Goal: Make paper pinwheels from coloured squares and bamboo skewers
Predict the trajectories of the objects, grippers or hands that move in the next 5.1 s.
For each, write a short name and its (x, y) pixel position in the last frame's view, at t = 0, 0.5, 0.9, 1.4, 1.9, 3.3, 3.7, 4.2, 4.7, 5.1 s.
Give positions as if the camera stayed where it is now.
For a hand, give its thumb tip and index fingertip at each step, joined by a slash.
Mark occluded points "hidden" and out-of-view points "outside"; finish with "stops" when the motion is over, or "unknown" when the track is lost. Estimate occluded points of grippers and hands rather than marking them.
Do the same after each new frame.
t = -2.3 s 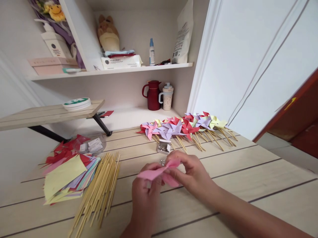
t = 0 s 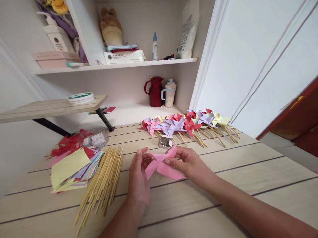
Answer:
pink paper pinwheel: (163, 163) (165, 163) (164, 163) (164, 162) (163, 163) (176, 223) (176, 223) (172, 222) (161, 175) (155, 165)
left hand: (141, 149)/(148, 149) (158, 155)/(162, 157) (141, 152)/(147, 153) (138, 150)/(149, 148) (149, 153)/(159, 151) (156, 155)/(160, 158) (164, 163)/(166, 166) (139, 183)/(142, 176) (152, 189)/(146, 169) (154, 163)/(151, 160)
right hand: (164, 160)/(165, 162) (164, 162)/(165, 162) (164, 162)/(166, 164) (164, 160)/(168, 163) (165, 163)/(166, 166) (180, 190)/(173, 181) (190, 204)/(177, 192) (180, 197)/(179, 201) (172, 181)/(183, 184) (165, 166)/(164, 162)

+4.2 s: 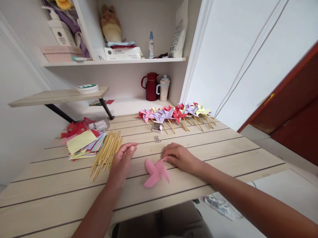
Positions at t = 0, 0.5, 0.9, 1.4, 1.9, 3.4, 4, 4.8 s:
pink paper pinwheel: (157, 171) (151, 144) (147, 137) (149, 137) (151, 139) (158, 147) (154, 137) (153, 138)
left hand: (135, 146)/(138, 145) (144, 151)/(140, 141) (146, 136)/(144, 135) (149, 135)/(146, 136) (149, 139)/(149, 138) (150, 148)/(155, 146) (155, 150)/(148, 132) (91, 139)/(98, 141)
right hand: (163, 158)/(163, 161) (158, 147)/(166, 151) (154, 138)/(154, 137) (153, 138)/(153, 131) (151, 141)/(154, 140) (159, 148)/(153, 145) (160, 137)/(158, 136) (156, 137)/(157, 137)

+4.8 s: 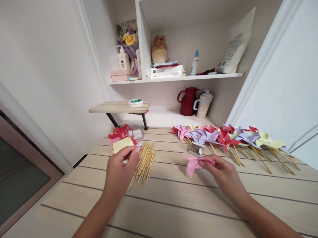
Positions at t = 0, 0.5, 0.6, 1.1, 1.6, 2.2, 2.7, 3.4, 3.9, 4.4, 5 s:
pink paper pinwheel: (195, 163) (195, 166) (195, 168) (194, 170) (194, 172) (208, 152) (200, 165) (212, 166) (214, 170) stops
bamboo skewer: hidden hidden hidden hidden hidden (175, 152) (182, 151) (196, 160) (200, 165) (203, 165) (207, 167)
left hand: (139, 150)/(142, 152) (141, 152)/(141, 155) (142, 154)/(141, 157) (142, 156)/(141, 159) (143, 152)/(143, 155) (181, 147)/(179, 149) (185, 150)/(185, 152) (195, 166)/(198, 170) (197, 169)/(203, 174) stops
right hand: (200, 162)/(199, 162) (200, 164)/(198, 164) (200, 165)/(198, 164) (199, 166)/(198, 168) (199, 167)/(198, 171) (212, 151)/(209, 151) (208, 161)/(205, 162) (218, 165)/(214, 162) (223, 165)/(218, 163) (223, 166)/(219, 163) (224, 167)/(221, 164)

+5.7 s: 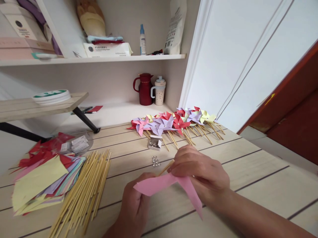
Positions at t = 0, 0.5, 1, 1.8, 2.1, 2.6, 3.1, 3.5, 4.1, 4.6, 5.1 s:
pink paper pinwheel: (171, 180) (171, 180) (171, 181) (160, 181) (159, 181) (158, 182) (159, 182) (155, 185) (153, 200) (152, 200) (159, 182)
bamboo skewer: (161, 173) (161, 173) (159, 173) (133, 156) (129, 157) (126, 156) (126, 156) (131, 156) hidden hidden hidden
left hand: (152, 184)/(162, 185) (154, 183)/(164, 182) (154, 182)/(161, 184) (132, 158)/(138, 166) (129, 157)/(135, 165) (126, 156)/(132, 164) (126, 157)/(132, 164) (132, 157)/(136, 165) (155, 185)/(156, 193) (154, 185)/(155, 192) (156, 182)/(156, 185)
right hand: (179, 175)/(173, 176) (178, 174)/(172, 176) (178, 174)/(172, 178) (169, 171)/(164, 177) (168, 172)/(163, 178) (168, 172)/(164, 177) (168, 172)/(164, 178) (165, 175)/(160, 181) (156, 191)/(153, 196) (155, 192)/(153, 196) (164, 180)/(157, 180)

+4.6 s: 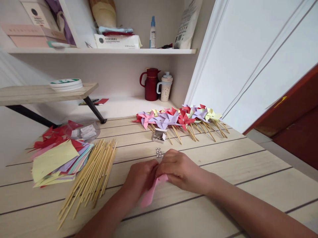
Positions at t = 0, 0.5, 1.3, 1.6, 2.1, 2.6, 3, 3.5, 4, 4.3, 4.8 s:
pink paper pinwheel: (155, 184) (163, 168) (170, 165) (174, 163) (176, 162) (178, 163) (185, 173) (182, 165) (177, 163) (175, 162) (174, 164)
bamboo skewer: hidden hidden (156, 153) (161, 155) (166, 156) (167, 158) (166, 166) (167, 165) (164, 163) stops
left hand: (157, 173)/(157, 179) (160, 169)/(159, 172) (154, 159)/(157, 164) (155, 164)/(161, 162) (157, 167)/(163, 159) (154, 167)/(162, 162) (154, 170)/(163, 165) (159, 170)/(165, 166) (161, 169)/(165, 171) (161, 167)/(164, 174) (161, 166)/(166, 173)
right hand: (159, 176)/(157, 180) (170, 165)/(162, 165) (177, 160)/(172, 160) (182, 158)/(173, 157) (184, 157)/(174, 156) (185, 159)/(173, 158) (183, 163)/(178, 159) (180, 165)/(172, 160) (172, 161)/(168, 154) (171, 160)/(166, 154) (167, 162)/(163, 156)

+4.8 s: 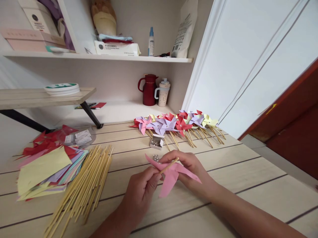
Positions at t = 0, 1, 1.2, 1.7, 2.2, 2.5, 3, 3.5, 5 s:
pink paper pinwheel: (172, 173) (170, 175) (170, 173) (174, 182) (165, 166) (161, 156) (171, 186) (190, 224) outside
bamboo skewer: (162, 171) (162, 172) (160, 168) (165, 182) (159, 173) (134, 162) (149, 219) (163, 234) outside
left hand: (159, 176)/(163, 182) (159, 177)/(160, 187) (155, 174)/(159, 177) (155, 182)/(161, 177) (147, 173)/(153, 163) (131, 155)/(137, 152) (127, 224)/(149, 184) outside/(162, 194) outside
right hand: (165, 171)/(161, 165) (163, 182)/(157, 171) (162, 183)/(159, 173) (158, 183)/(157, 178) (161, 168)/(154, 163) (153, 155)/(153, 153) (160, 189)/(157, 182) outside/(170, 225) outside

